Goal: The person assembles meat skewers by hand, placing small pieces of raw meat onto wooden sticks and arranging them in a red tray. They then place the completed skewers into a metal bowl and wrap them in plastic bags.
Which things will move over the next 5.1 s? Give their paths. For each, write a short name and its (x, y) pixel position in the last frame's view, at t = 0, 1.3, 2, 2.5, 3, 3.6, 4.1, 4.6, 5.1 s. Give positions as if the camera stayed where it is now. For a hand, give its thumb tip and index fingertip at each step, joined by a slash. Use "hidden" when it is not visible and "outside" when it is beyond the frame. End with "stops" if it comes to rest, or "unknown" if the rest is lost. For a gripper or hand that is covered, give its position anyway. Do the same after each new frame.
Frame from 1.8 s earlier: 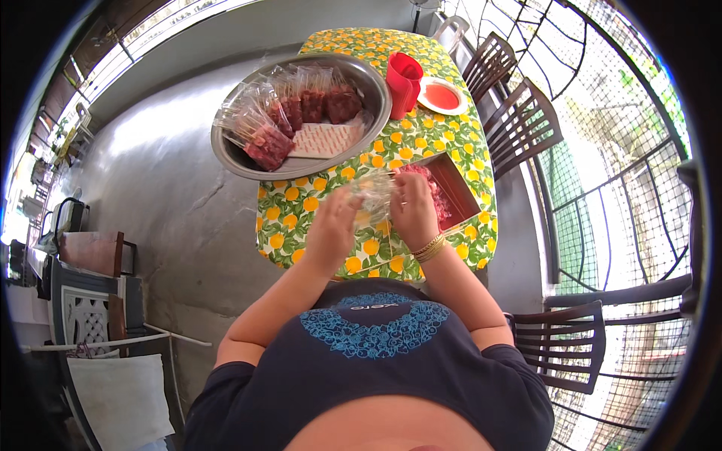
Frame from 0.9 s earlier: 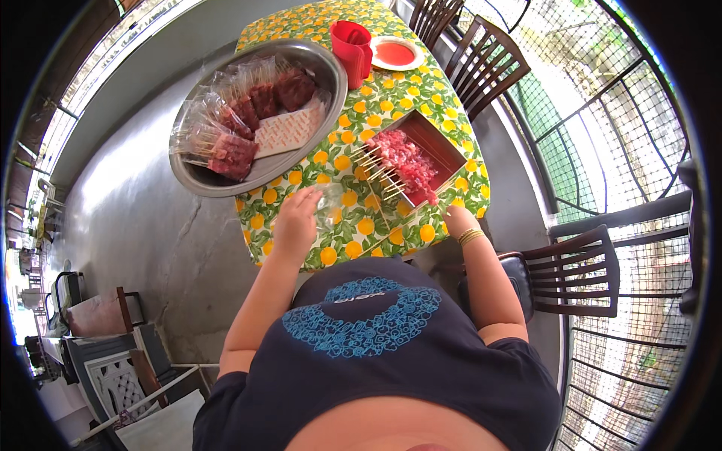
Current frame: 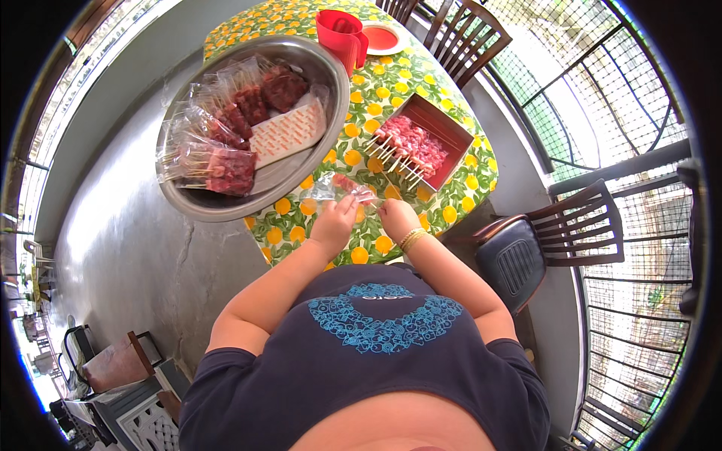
bunch of meat skewers: (426, 166) (432, 172) (437, 169) (439, 168) (446, 161) (404, 202) (360, 210) (347, 194) (347, 194)
left hand: (345, 219)/(356, 203) (415, 187)/(416, 193) (427, 190)/(426, 190) (426, 194)/(423, 192) (361, 226)/(363, 223) (344, 223)/(347, 207) (351, 230)/(355, 210) (356, 238)/(359, 225) (359, 235)/(364, 224)
right hand: (377, 211)/(383, 213) (419, 189)/(419, 193) (424, 192)/(423, 191) (429, 193)/(424, 193) (439, 190)/(435, 188) (433, 230)/(430, 230) (382, 231)/(382, 230) (382, 195)/(384, 198) (398, 172)/(391, 174)

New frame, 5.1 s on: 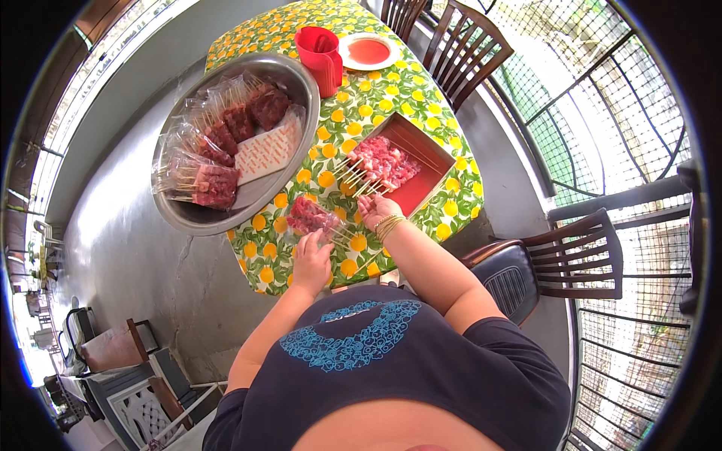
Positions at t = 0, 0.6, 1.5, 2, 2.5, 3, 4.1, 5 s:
bunch of meat skewers: (397, 177) (407, 189) (347, 248) (311, 229) (308, 226) (308, 226) hidden hidden
bunch of meat skewers: hidden hidden hidden (389, 168) (387, 168) (384, 168) (374, 174) (349, 245)
left hand: (327, 256)/(332, 245) (323, 259)/(329, 251) (321, 246)/(325, 228) (326, 259)/(332, 242) (326, 257)/(328, 247) (327, 257)/(323, 248) (327, 258)/(324, 246) (318, 256)/(315, 253)
right hand: (377, 193)/(370, 194) (400, 217)/(400, 215) (386, 274)/(382, 271) (340, 250)/(342, 250) (367, 189)/(371, 196) (360, 186)/(360, 190) (366, 175)/(366, 173) (381, 262)/(376, 266)

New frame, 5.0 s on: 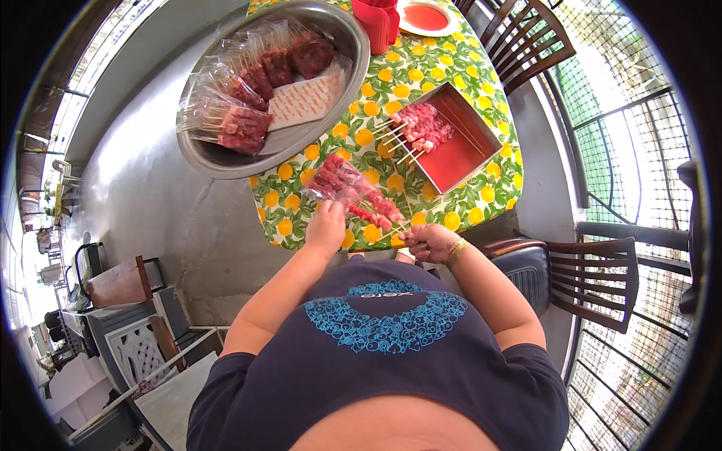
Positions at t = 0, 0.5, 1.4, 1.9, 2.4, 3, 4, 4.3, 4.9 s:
clear plastic bag: (338, 184) (332, 185) (332, 186) (333, 185) (332, 185) (331, 185) (334, 186) (329, 192) (308, 192)
bunch of meat skewers: (378, 211) (337, 191) (333, 189) (333, 189) hidden hidden hidden hidden hidden
meat skewer: (434, 141) (434, 141) (435, 142) (433, 146) (422, 156) (367, 206) hidden hidden hidden
left hand: (343, 217)/(340, 212) (343, 223)/(343, 217) (348, 220)/(343, 218) (349, 216)/(344, 213) (346, 215)/(342, 214) (346, 214)/(342, 212) (340, 215)/(336, 214) (306, 199)/(299, 199) (283, 199)/(283, 195)
right hand: (407, 234)/(401, 237) (363, 213)/(370, 214) (414, 159)/(409, 162) (410, 164)/(411, 163) (412, 188)/(412, 190) (414, 235)/(414, 234) (359, 178)/(357, 174) (343, 165)/(346, 164) (348, 157)/(345, 152)

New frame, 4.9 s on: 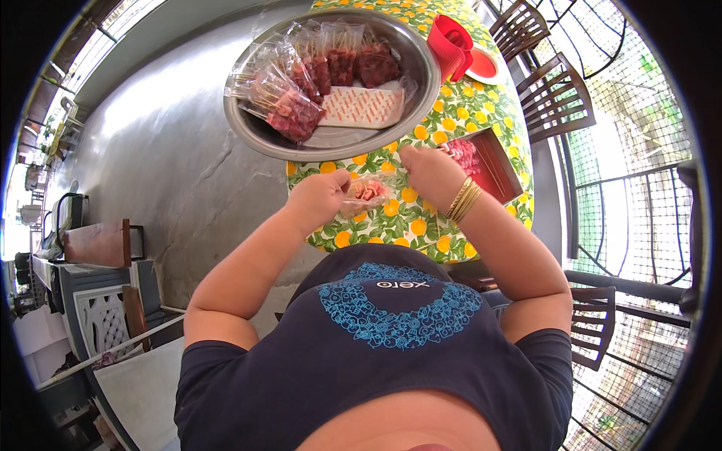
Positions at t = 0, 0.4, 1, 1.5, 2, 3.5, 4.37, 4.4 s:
clear plastic bag: (368, 193) (346, 192) (333, 188) (331, 180) (331, 172) (333, 175) (309, 76) (312, 75)
left hand: (340, 193)/(341, 190) (333, 185)/(337, 182) (317, 193)/(324, 190) (314, 195)/(323, 192) (318, 200)/(327, 198) (351, 202)/(351, 175) (310, 84)/(317, 80) (307, 74)/(315, 71)
right hand: (414, 171)/(412, 165) (372, 194)/(372, 182) (387, 184)/(386, 174) (391, 186)/(384, 177) (391, 174)/(385, 167) (387, 182)/(388, 180) (335, 88)/(336, 78) (332, 76)/(333, 68)

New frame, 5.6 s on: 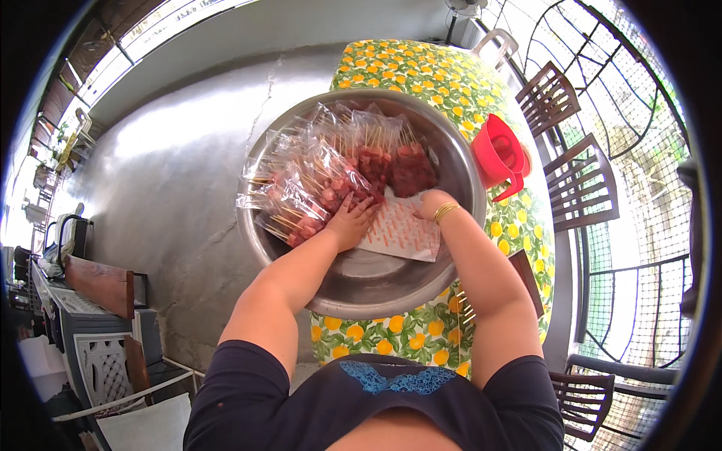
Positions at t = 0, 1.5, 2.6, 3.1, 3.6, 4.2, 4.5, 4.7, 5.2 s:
clear plastic bag: hidden (421, 246) (466, 248) (494, 322) (433, 353) (442, 377) (438, 370) (430, 368) (427, 352)
white pack of bags with orange print: (399, 229) (395, 238) (397, 240) (404, 254) stops
left hand: (364, 230)/(376, 213) (414, 245)/(419, 248) (428, 289)/(435, 253) (394, 286)/(398, 287) (425, 366)/(415, 364) (431, 378)/(432, 375) (420, 366)/(414, 364) (416, 359)/(414, 358) (434, 378)/(448, 373)
right hand: (415, 218)/(426, 203) (433, 252)/(428, 246) (512, 244)/(507, 237) (524, 317)/(520, 314) (442, 364)/(443, 351) (441, 388)/(447, 370) (458, 371)/(460, 363) (450, 383)/(453, 373) (458, 371)/(461, 366)

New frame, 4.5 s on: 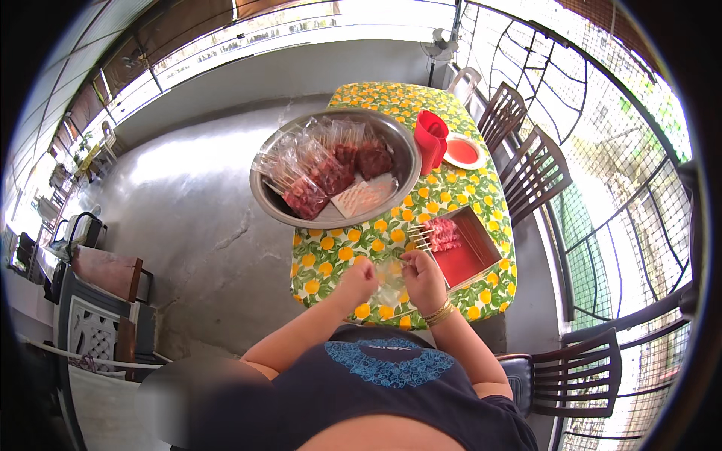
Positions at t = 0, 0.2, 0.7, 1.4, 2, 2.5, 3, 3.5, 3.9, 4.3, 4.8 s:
clear plastic bag: (389, 274) (377, 261) (368, 234) (395, 244) (408, 251) (414, 266) (391, 245) (391, 240) (399, 228) (384, 235) (389, 259)
left hand: (375, 277)/(369, 272) (368, 261)/(365, 258) (381, 269)/(390, 257) (386, 257)/(384, 254) (389, 247)/(381, 238) (384, 256)/(391, 252) (376, 245)/(367, 235) (377, 270)/(389, 263) (378, 251)/(389, 233) (371, 261)/(385, 246) (368, 260)/(374, 258)
right hand: (405, 267)/(405, 258) (396, 273)/(393, 253) (403, 265)/(404, 258) (409, 270)/(417, 260) (410, 281)/(407, 279) (442, 249)/(429, 247) (409, 260)/(414, 251) (415, 248)/(419, 237) (389, 268)/(384, 257) (376, 279)/(375, 258) (379, 288)/(376, 270)

